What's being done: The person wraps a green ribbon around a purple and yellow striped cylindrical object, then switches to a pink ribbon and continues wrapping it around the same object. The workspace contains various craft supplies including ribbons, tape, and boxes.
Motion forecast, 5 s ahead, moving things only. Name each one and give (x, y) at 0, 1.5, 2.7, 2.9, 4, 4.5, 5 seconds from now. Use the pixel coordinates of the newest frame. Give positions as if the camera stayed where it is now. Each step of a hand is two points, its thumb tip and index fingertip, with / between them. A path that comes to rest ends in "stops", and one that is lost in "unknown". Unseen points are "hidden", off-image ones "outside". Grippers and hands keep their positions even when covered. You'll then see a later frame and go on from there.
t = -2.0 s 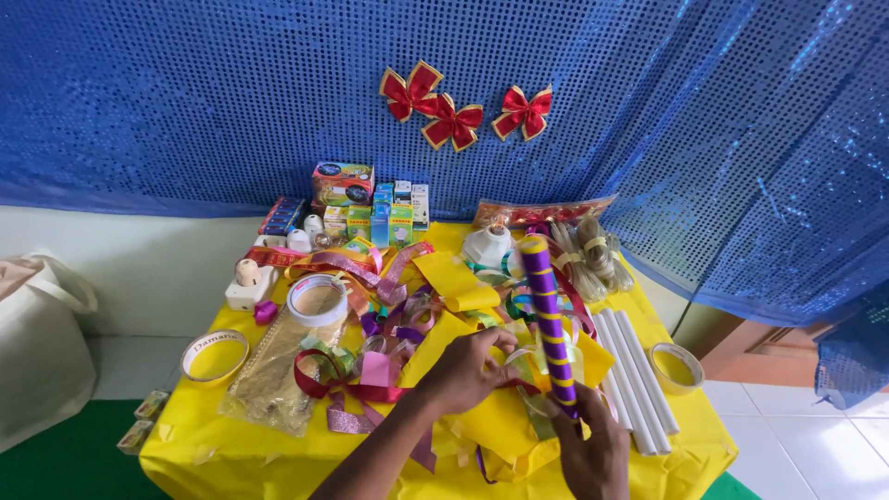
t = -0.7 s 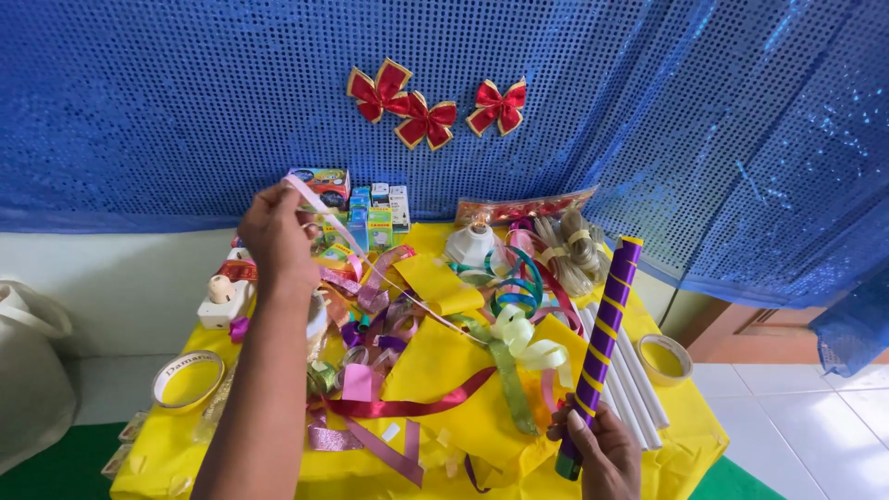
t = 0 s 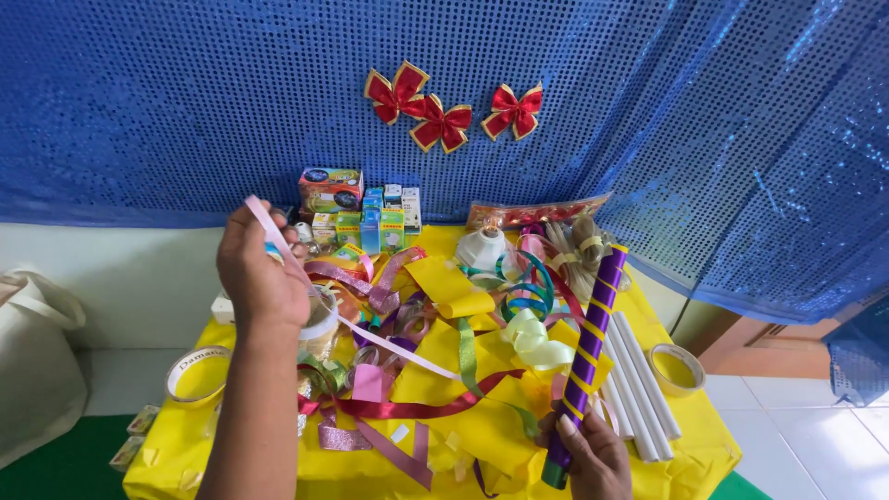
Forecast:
purple tube with yellow spiral stripes: (585, 365) (552, 342) (519, 359) (516, 360) (432, 372) (437, 387) (460, 397)
thin light pink ribbon: (347, 324) (398, 309) (433, 358) (432, 360) (452, 336) (482, 372) (494, 395)
left hand: (261, 211)/(269, 208) (383, 285)/(389, 278) (433, 340)/(429, 325) (429, 341)/(431, 329) (423, 352)/(451, 333) (432, 371)/(460, 378) (468, 410)/(489, 407)
right hand: (563, 421)/(552, 402) (540, 384)/(522, 369) (511, 407)/(494, 400) (510, 412)/(490, 406) (440, 459)/(439, 451) (501, 408)/(498, 414) (505, 410)/(511, 417)

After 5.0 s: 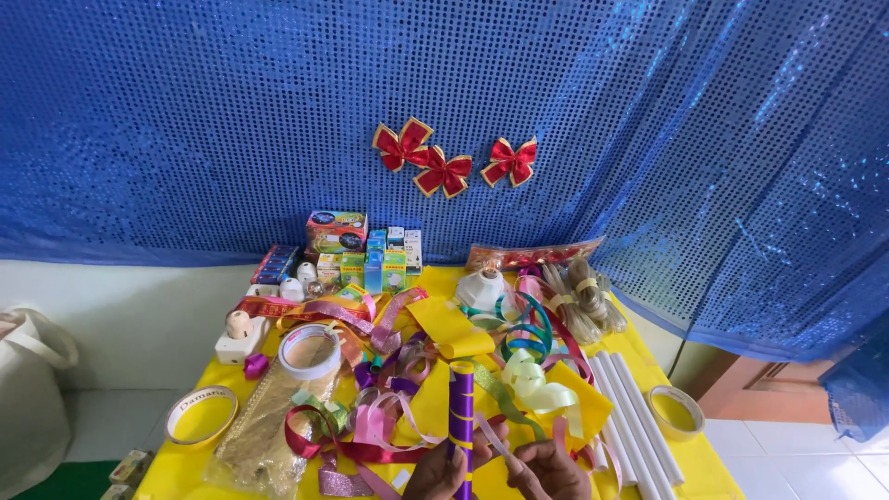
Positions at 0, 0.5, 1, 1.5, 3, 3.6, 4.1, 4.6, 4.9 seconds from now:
purple tube with yellow spiral stripes: (461, 442) (463, 444) (456, 445) (460, 448) (490, 442) (486, 439) (480, 436) (485, 434) (485, 441)
thin light pink ribbon: (495, 440) (504, 446) (509, 427) (523, 430) (539, 417) (532, 420) (521, 445) (521, 421) (520, 415)
left hand: (469, 456)/(489, 452) (468, 454)/(492, 442) (457, 432)/(483, 416) (464, 438)/(487, 421) (476, 457)/(486, 464) (487, 459)/(494, 446) (477, 456)/(484, 450) stops
right hand: (506, 456)/(512, 464) (532, 449)/(542, 430) (513, 456)/(515, 433) (513, 432)/(515, 430) (555, 422)/(558, 422) (533, 420)/(539, 421) (545, 424)/(548, 419) (526, 425)/(520, 417) (527, 420)/(516, 424)

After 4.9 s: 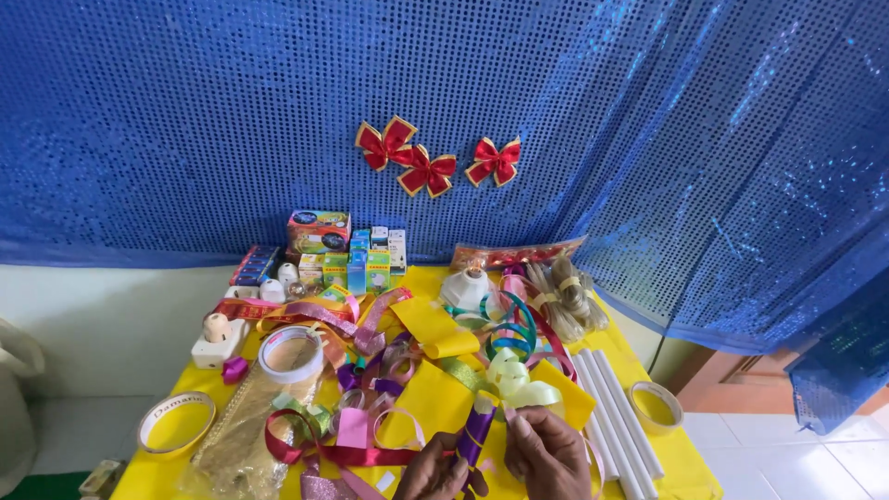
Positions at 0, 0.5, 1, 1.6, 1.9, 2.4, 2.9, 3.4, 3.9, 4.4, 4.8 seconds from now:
purple tube with yellow spiral stripes: (472, 442) (478, 446) (477, 449) (477, 457) (477, 460) (478, 459) (483, 458) (482, 455) (476, 460) (467, 465) (464, 464)
thin light pink ribbon: (507, 415) (502, 419) (508, 424) (497, 430) (497, 430) (495, 433) stops
left hand: (467, 457)/(473, 446) (470, 464)/(476, 450) (463, 458)/(476, 454) (464, 470)/(465, 429) (469, 478)/(467, 426) (479, 484)/(471, 426) (476, 479)/(485, 431) (474, 460)/(484, 430) (471, 478)/(477, 431) (469, 480)/(472, 424) (469, 476)/(470, 420)
right hand: (514, 420)/(503, 424) (509, 423)/(507, 430) (517, 426)/(516, 434) (503, 431)/(503, 442) (502, 431)/(505, 441) (500, 437)/(505, 441) (499, 435)/(503, 439) (501, 433)/(503, 434) (500, 440)/(500, 434) stops

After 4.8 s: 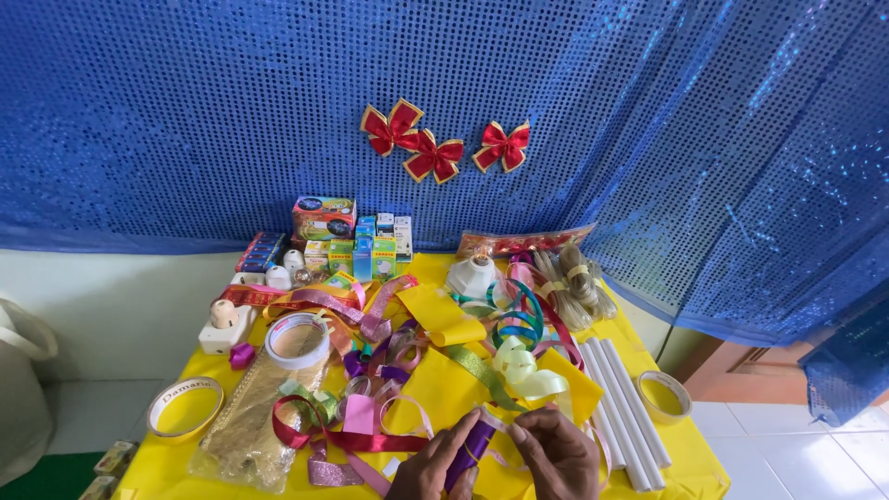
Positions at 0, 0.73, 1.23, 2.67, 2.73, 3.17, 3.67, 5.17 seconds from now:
purple tube with yellow spiral stripes: (471, 451) (463, 447) (460, 442) hidden hidden hidden (483, 428) (486, 438)
thin light pink ribbon: (496, 422) (496, 423) (499, 423) hidden hidden (443, 420) (436, 394) (503, 410)
left hand: (476, 463)/(477, 408) (460, 456)/(468, 406) (457, 446)/(466, 398) (422, 377)/(440, 337) (428, 378)/(449, 341) (442, 385)/(457, 388) (446, 399)/(456, 388) (488, 464)/(487, 439)

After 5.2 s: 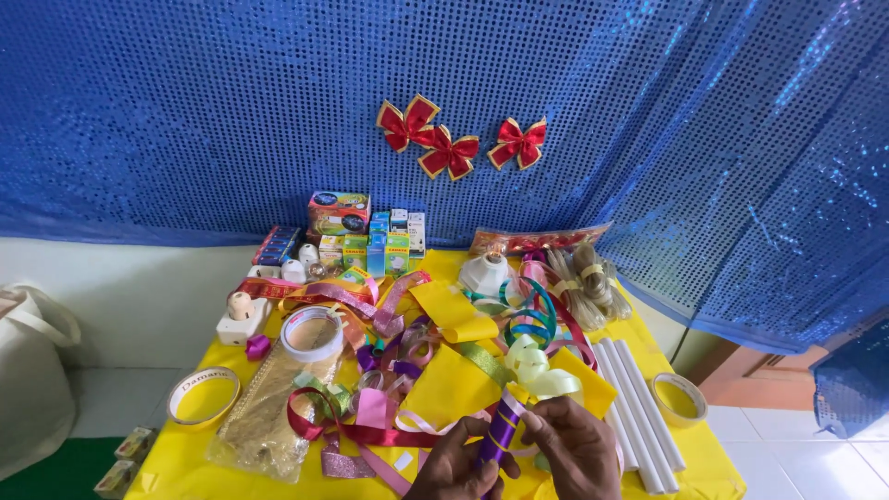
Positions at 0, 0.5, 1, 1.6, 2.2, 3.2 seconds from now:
thin light pink ribbon: (515, 407) (523, 415) (519, 416) (516, 428) (506, 420) (496, 429)
left hand: (499, 460)/(499, 436) (490, 459)/(498, 446) (482, 449)/(502, 439) (489, 455)/(504, 435) (480, 438)/(499, 422) (482, 441)/(485, 439)
right hand: (525, 417)/(522, 421) (537, 426)/(537, 434) (525, 430)/(524, 443) (524, 436)/(525, 447) (519, 434)/(523, 444) (513, 435)/(520, 445)

